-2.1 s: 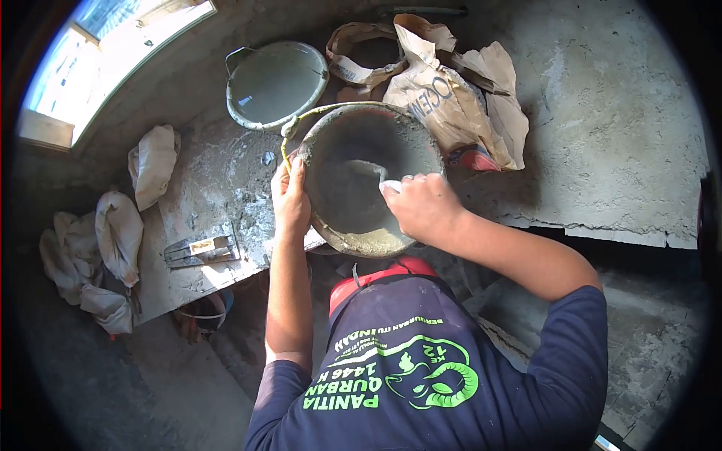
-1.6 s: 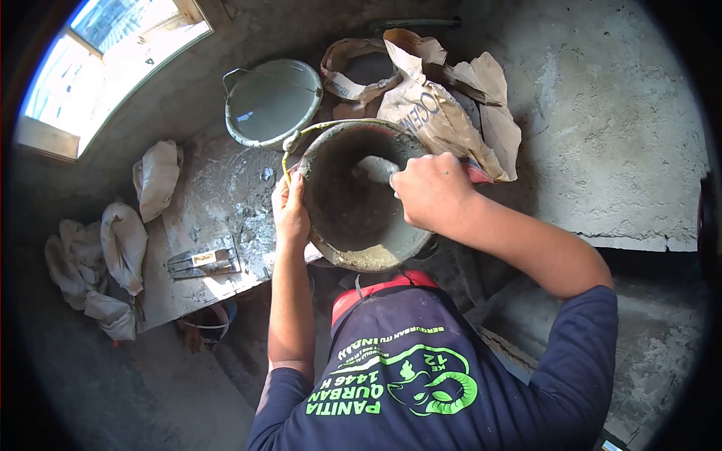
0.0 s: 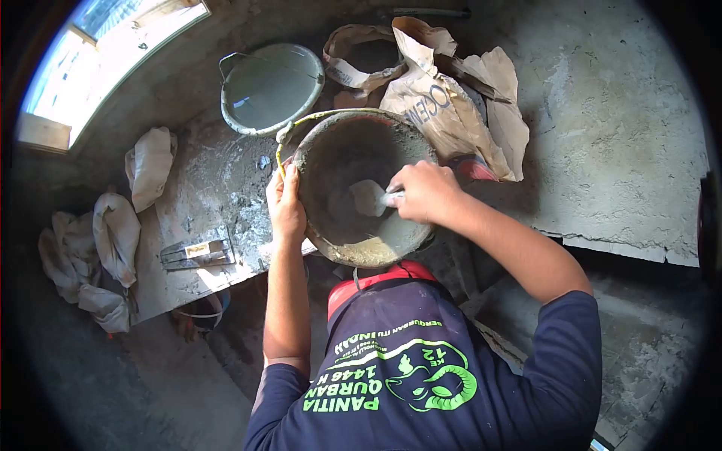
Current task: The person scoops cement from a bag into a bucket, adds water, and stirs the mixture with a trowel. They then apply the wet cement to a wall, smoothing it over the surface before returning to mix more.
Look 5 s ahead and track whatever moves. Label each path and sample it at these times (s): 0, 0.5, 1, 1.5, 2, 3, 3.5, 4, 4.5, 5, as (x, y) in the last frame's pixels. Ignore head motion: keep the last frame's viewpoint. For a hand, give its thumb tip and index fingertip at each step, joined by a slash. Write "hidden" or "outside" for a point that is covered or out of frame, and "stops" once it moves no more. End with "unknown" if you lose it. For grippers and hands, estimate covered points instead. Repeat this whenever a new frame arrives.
pointed metal trowel: (376, 198) (382, 158) (396, 201) (396, 167) (374, 186) (393, 202) (398, 169) (381, 193) (376, 179) (397, 138)
left hand: (294, 168)/(301, 156) (297, 168)/(307, 157) (297, 168)/(306, 154) (301, 162)/(310, 149) (302, 164)/(312, 151) (303, 164)/(313, 151) (301, 162)/(312, 150) (304, 163)/(314, 152) (307, 163)/(315, 149) (297, 162)/(306, 149)
right hand: (404, 203)/(401, 197) (399, 191)/(399, 185) (416, 204)/(419, 196) (415, 204)/(418, 202) (397, 192)/(399, 186) (412, 203)/(413, 195) (414, 208)/(418, 205) (404, 197)/(402, 188) (399, 213)/(402, 211) (424, 165)/(427, 162)

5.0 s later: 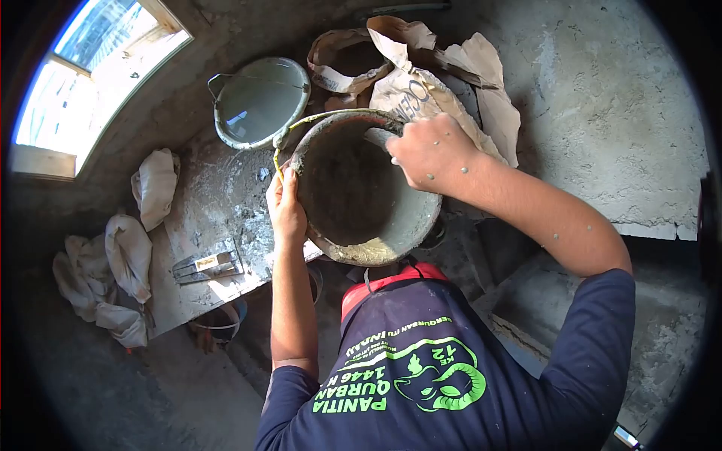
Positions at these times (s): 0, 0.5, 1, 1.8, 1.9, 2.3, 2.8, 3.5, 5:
cement-coated mixing bucket with yellow handle: (365, 187) (363, 188) (362, 187) (365, 187) (365, 186) (366, 189) (353, 187) (349, 188) (321, 183)
pointed metal trowel: (380, 138) (374, 147) (382, 212) (390, 166) (393, 181) (364, 184) (373, 155) (395, 200) (409, 247)
left hand: (288, 171)/(297, 158) (286, 170)/(298, 160) (289, 173)/(299, 162) (295, 171)/(303, 159) (294, 170)/(303, 158) (292, 174)/(303, 161) (279, 177)/(292, 168) (270, 177)/(280, 178) (245, 173)/(256, 174)
right hand: (409, 162)/(412, 158) (404, 167)/(407, 162) (413, 229)/(418, 215) (414, 203)/(418, 199) (418, 214)/(421, 213) (391, 193)/(394, 190) (414, 191)/(416, 182) (457, 239)/(459, 216) (449, 296)/(442, 282)

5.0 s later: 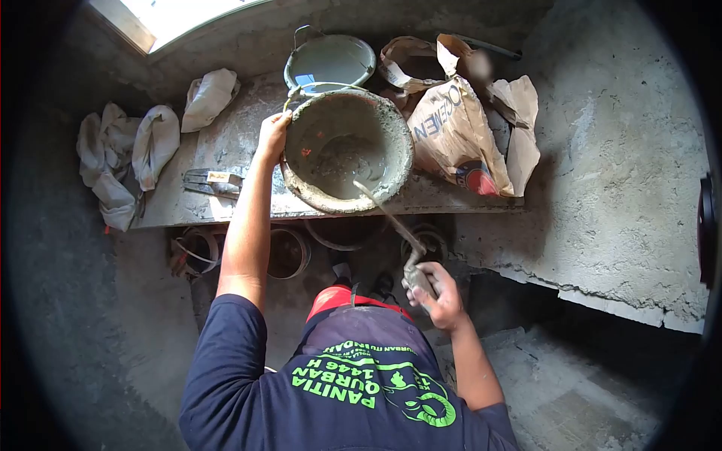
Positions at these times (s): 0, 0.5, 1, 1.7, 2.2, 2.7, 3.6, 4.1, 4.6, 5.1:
cement-coated mixing bucket with yellow handle: (347, 151) (347, 153) (349, 152) (340, 149) (334, 147) (335, 148) (345, 150) (346, 155) (330, 159) (330, 158)
pointed metal trowel: (397, 225) (403, 232) (432, 207) (357, 124) (347, 127) (315, 132) (363, 137) (521, 96) (491, 117) (478, 121)
left hand: (290, 113)/(298, 119) (291, 112)/(299, 119) (289, 116)/(298, 122) (286, 122)/(290, 138) (286, 124)/(289, 139) (284, 123)/(288, 139) (284, 123)/(292, 134) (278, 132)/(293, 131) (270, 136)/(286, 134) (273, 135)/(287, 134)
right hand: (415, 287)/(413, 273) (417, 270)/(414, 278) (431, 267)/(444, 251) (373, 151)/(381, 152) (356, 155)/(365, 147) (341, 154)/(348, 149) (395, 192)/(402, 162) (554, 142)/(566, 133) (498, 139)/(497, 142) (496, 136)/(500, 143)

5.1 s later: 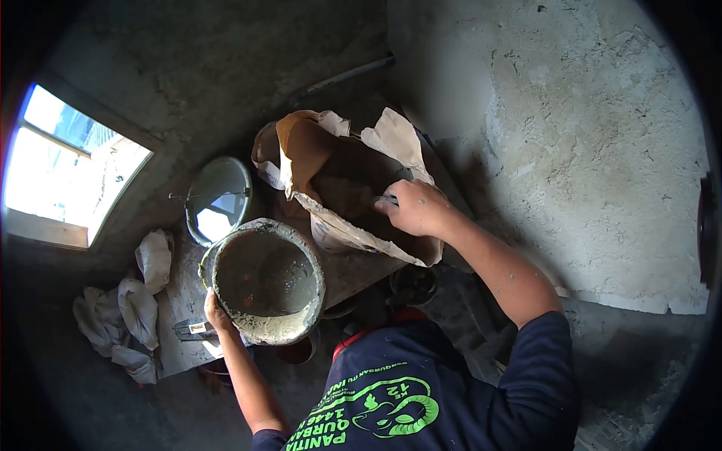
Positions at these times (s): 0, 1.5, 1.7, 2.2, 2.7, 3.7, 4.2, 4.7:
pointed metal trowel: (359, 200) (257, 294) (263, 302) (261, 294) (263, 288) (251, 296) (248, 264) (273, 315)
right hand: (384, 207)/(396, 204) (286, 316)/(296, 306) (286, 320)/(295, 303) (286, 313)/(282, 301) (291, 301)/(287, 293) (278, 313)/(277, 305) (275, 290)/(273, 281) (298, 330)/(300, 320)

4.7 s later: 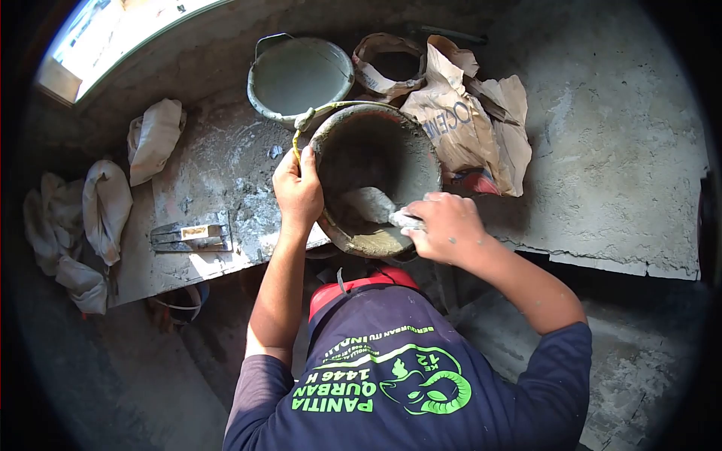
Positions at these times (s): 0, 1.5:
pointed metal trowel: (378, 207) (415, 163)
left hand: (308, 149)/(318, 158) (325, 154)/(332, 167)
right hand: (413, 226)/(416, 215) (433, 203)/(435, 195)

